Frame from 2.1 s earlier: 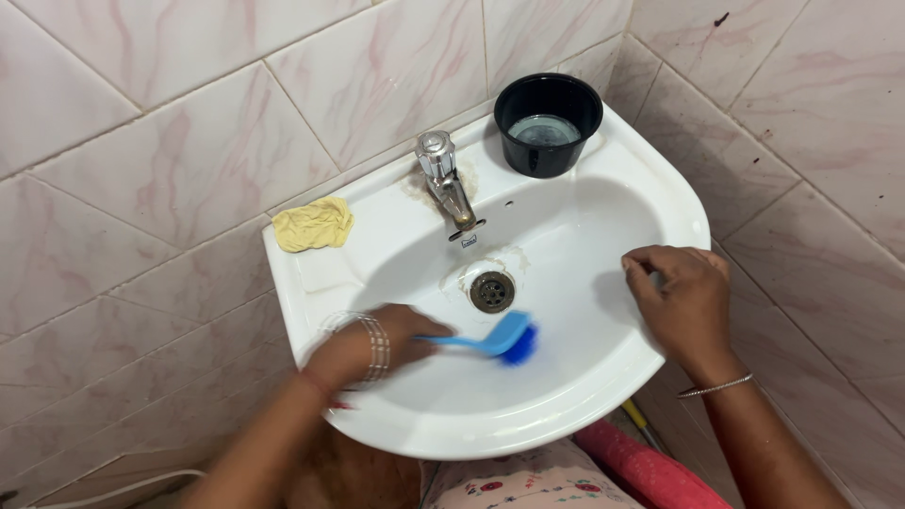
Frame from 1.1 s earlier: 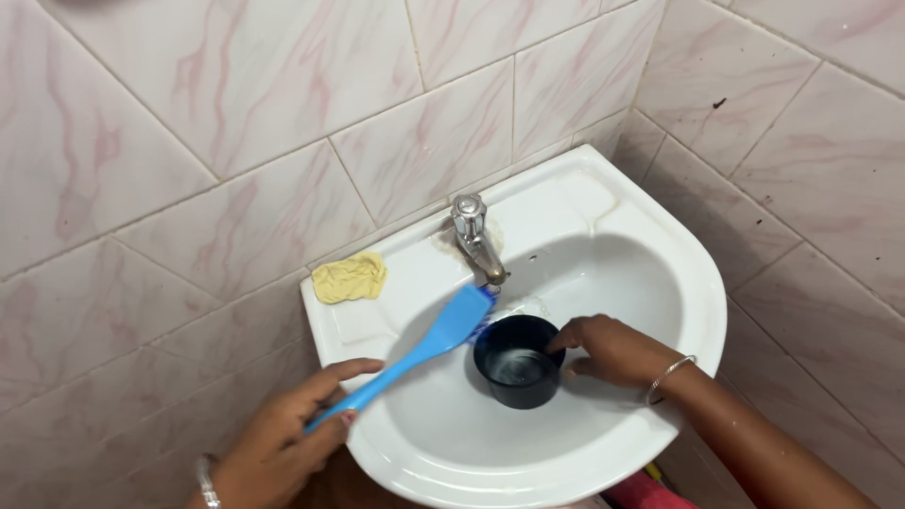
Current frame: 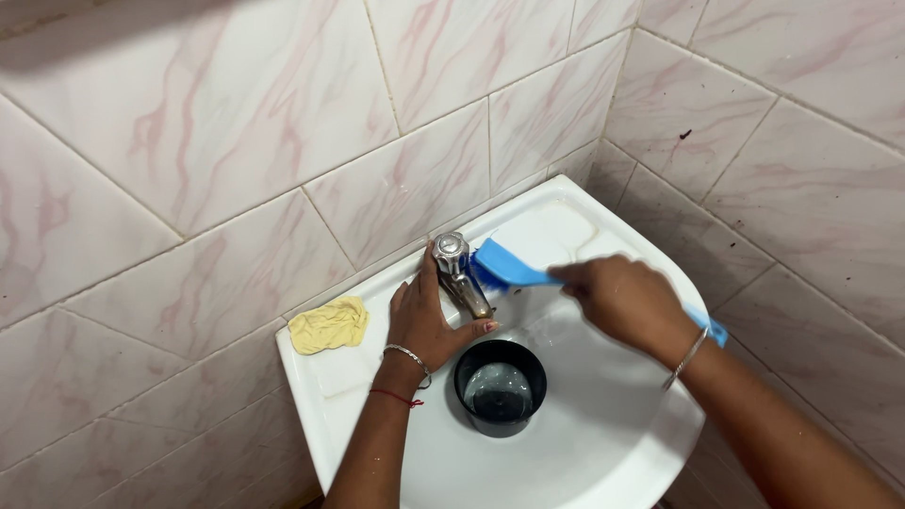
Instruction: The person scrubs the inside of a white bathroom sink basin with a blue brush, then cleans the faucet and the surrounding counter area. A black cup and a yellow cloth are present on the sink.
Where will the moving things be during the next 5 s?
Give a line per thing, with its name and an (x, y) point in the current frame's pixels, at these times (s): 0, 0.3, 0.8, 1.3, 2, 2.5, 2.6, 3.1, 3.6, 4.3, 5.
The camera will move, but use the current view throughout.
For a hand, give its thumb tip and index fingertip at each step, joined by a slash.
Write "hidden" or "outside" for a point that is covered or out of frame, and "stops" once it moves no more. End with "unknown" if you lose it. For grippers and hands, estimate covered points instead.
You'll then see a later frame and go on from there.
blue scrub brush: (587, 287) (635, 304) (602, 371) (559, 261) (603, 187) (594, 186) (562, 201) (576, 189) (611, 171) (586, 182) (577, 182)
left hand: (496, 330)/(427, 242) (499, 338)/(426, 244) (497, 341)/(425, 242) (497, 338)/(428, 242) (497, 338)/(428, 243) (499, 337)/(431, 242) (499, 336)/(432, 241) (500, 337)/(433, 240) (499, 338)/(427, 243) (478, 298)/(438, 245) (462, 282)/(444, 274)
right hand: (573, 293)/(558, 278) (599, 303)/(590, 294) (571, 384)/(555, 377) (543, 254)/(526, 250) (575, 192)/(565, 195) (575, 196)/(557, 205) (547, 215)/(532, 218) (552, 207)/(544, 209) (577, 186)/(568, 195) (555, 202)/(551, 208) (555, 204)/(551, 209)

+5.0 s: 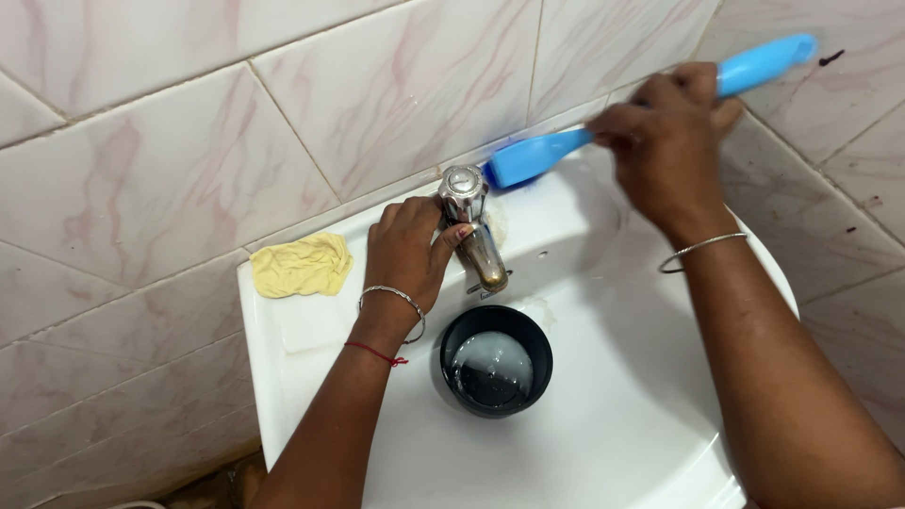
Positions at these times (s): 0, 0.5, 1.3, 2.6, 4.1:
blue scrub brush: (643, 113) (674, 107) (657, 108) (629, 112) (609, 125)
right hand: (607, 142)/(600, 148) (614, 128)/(605, 134) (602, 127)/(599, 139) (583, 140)/(585, 150) (571, 145)/(567, 149)

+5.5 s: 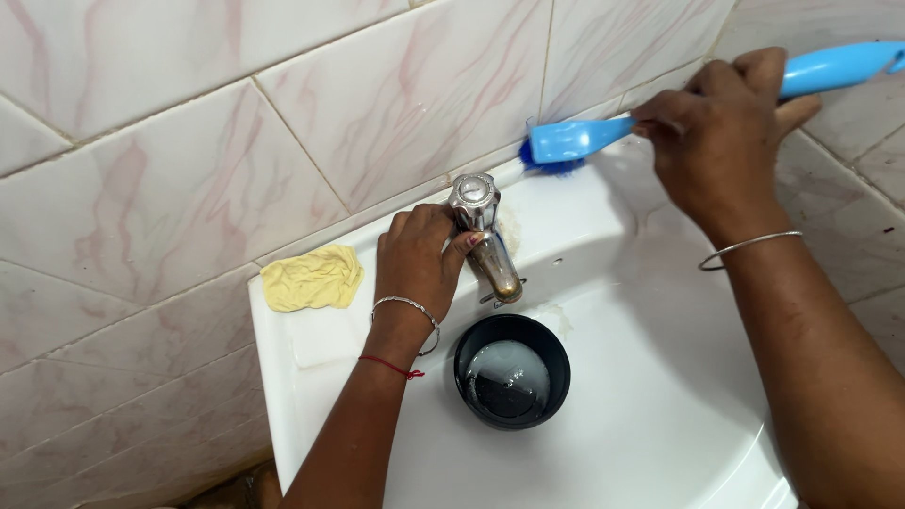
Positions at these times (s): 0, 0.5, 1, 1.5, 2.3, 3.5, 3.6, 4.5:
blue scrub brush: (704, 106) (660, 116) (658, 114) (709, 102) (700, 110) (686, 114) (659, 125) (688, 117)
right hand: (630, 128)/(627, 134) (612, 142)/(614, 147) (625, 145)/(617, 148) (639, 132)/(636, 133) (636, 144)/(632, 146) (628, 146)/(621, 147) (620, 152)/(614, 156) (628, 146)/(621, 146)

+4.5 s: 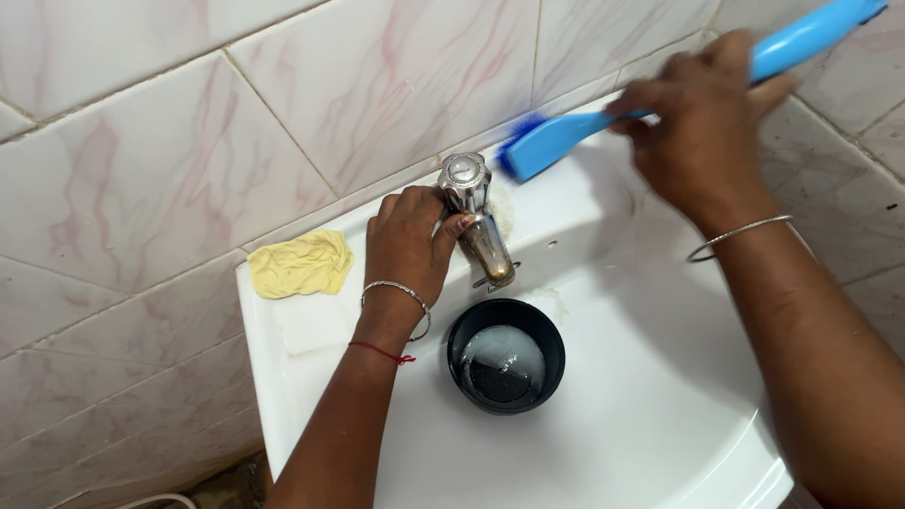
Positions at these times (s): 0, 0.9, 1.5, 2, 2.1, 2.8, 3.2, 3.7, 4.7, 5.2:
blue scrub brush: (683, 93) (717, 81) (646, 104) (678, 96) (700, 90) (697, 95) (680, 97) (701, 95) (631, 124) (681, 94)
right hand: (622, 125)/(615, 125) (632, 118)/(626, 119) (596, 133)/(598, 139) (612, 131)/(609, 126) (622, 121)/(627, 117) (611, 122)/(608, 122) (611, 125)/(607, 125) (628, 120)/(625, 123) (587, 153)/(583, 148) (615, 121)/(608, 117)

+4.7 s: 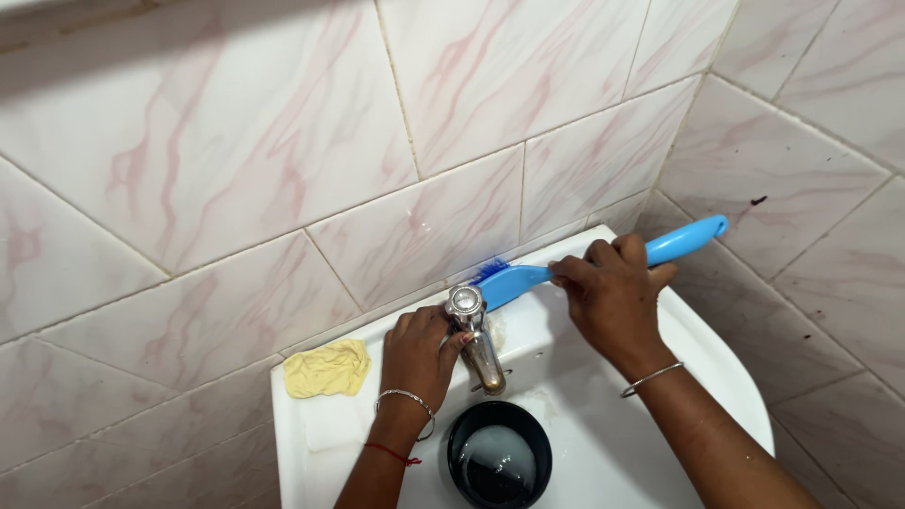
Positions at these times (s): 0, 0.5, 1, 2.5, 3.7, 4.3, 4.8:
blue scrub brush: (601, 264) (636, 247) (623, 256) (632, 265) (628, 259) (623, 284) (637, 264)
right hand: (568, 283)/(564, 279) (588, 261)/(583, 259) (586, 269)/(578, 267) (590, 275)/(585, 268) (581, 270)/(583, 265) (583, 305)/(586, 297) (599, 283)/(586, 276)

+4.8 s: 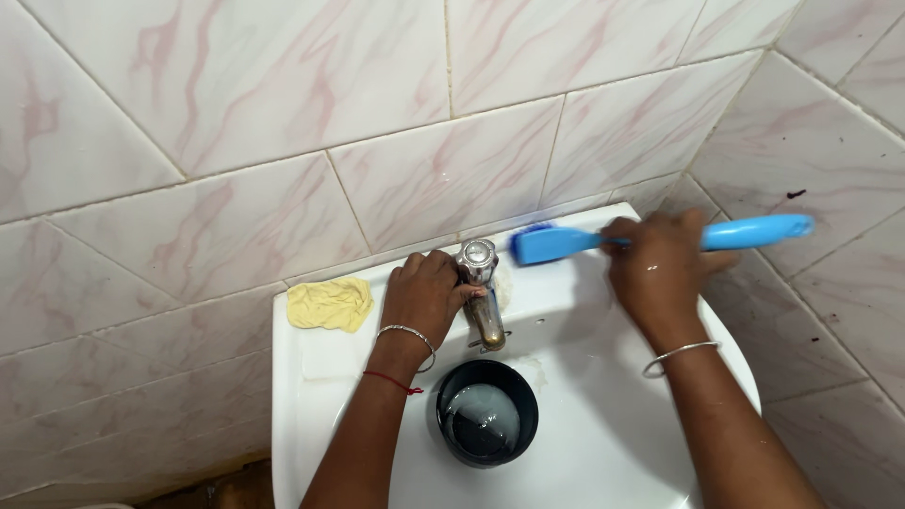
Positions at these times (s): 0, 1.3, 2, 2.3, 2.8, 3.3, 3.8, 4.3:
blue scrub brush: (658, 238) (639, 233) (663, 230) (623, 234) (624, 232) (643, 229) (635, 229) (620, 236)
right hand: (614, 252)/(603, 244) (593, 238)/(586, 237) (612, 234)/(609, 226) (576, 246)/(574, 239) (585, 241)/(580, 233) (595, 238)/(596, 231) (592, 238)/(589, 230) (583, 241)/(579, 234)

